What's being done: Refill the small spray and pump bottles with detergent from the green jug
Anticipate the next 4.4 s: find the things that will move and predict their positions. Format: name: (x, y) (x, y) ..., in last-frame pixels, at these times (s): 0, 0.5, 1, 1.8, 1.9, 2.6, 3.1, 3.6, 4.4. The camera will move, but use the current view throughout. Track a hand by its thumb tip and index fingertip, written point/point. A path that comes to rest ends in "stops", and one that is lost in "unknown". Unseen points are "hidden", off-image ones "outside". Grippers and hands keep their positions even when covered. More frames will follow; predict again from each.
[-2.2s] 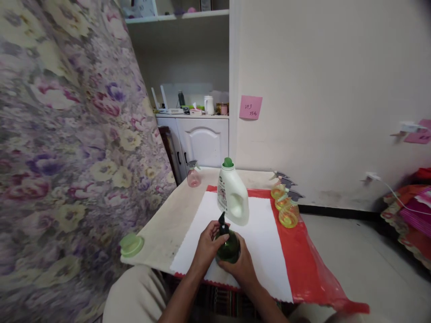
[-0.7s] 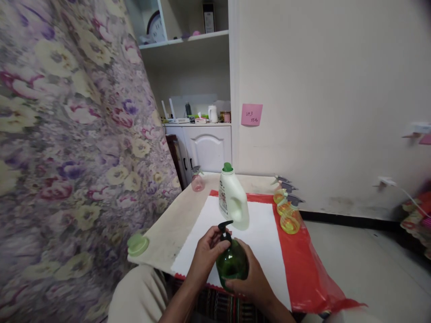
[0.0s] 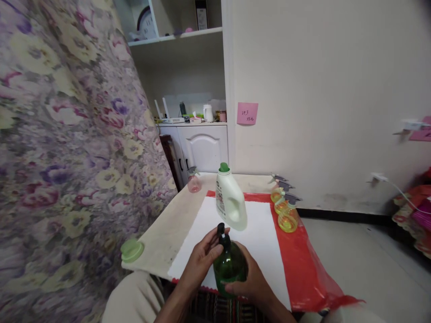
left hand: (224, 246)/(225, 229) (226, 243)/(224, 233) (228, 246)/(228, 236) (229, 244)/(229, 235) (229, 246)/(232, 235) (228, 247)/(230, 238) (230, 249)/(230, 239) (229, 247)/(230, 238) (228, 244)/(230, 233)
right hand: (228, 290)/(229, 243) (226, 292)/(231, 241) (229, 296)/(231, 243) (234, 304)/(231, 242) (237, 309)/(230, 243) (233, 303)/(229, 247) (232, 302)/(229, 245) (229, 302)/(230, 246) (230, 292)/(236, 244)

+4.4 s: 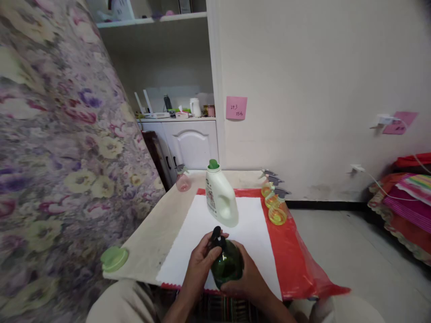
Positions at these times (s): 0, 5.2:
dark green pump bottle: (227, 264) (284, 227)
right hand: (222, 293)/(227, 243) (280, 237)/(295, 220)

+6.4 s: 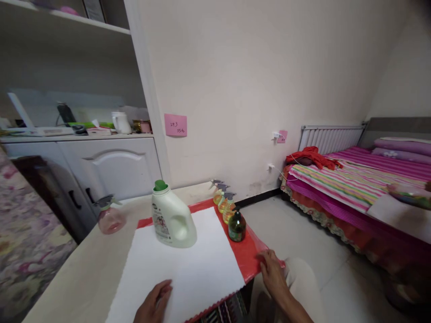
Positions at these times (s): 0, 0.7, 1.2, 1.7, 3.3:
right hand: (263, 266)/(255, 258) (265, 262)/(262, 254) (269, 267)/(263, 261) (269, 272)/(263, 262) unknown

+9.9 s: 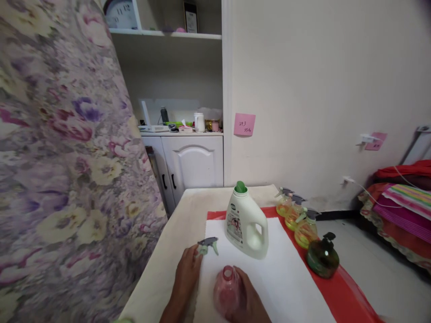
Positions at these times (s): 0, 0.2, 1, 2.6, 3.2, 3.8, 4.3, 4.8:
pink spray bottle: hidden (228, 285) (227, 288) (226, 299) stops
pale green detergent jug: (246, 223) (246, 223) (245, 225) (299, 290) (296, 282) (294, 276) (294, 273) (301, 271)
left hand: (200, 255)/(200, 247) (205, 258)/(205, 251) (232, 281)/(234, 261) (234, 280)/(238, 267) (235, 280)/(238, 270) (237, 278)/(239, 268) stops

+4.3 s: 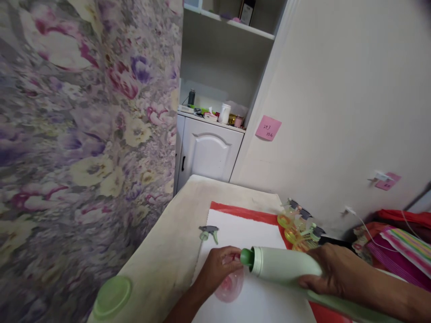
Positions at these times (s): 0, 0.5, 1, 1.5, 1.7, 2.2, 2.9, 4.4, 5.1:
pale green detergent jug: (302, 277) (309, 277) (318, 276) (319, 275) (319, 276) (319, 274) stops

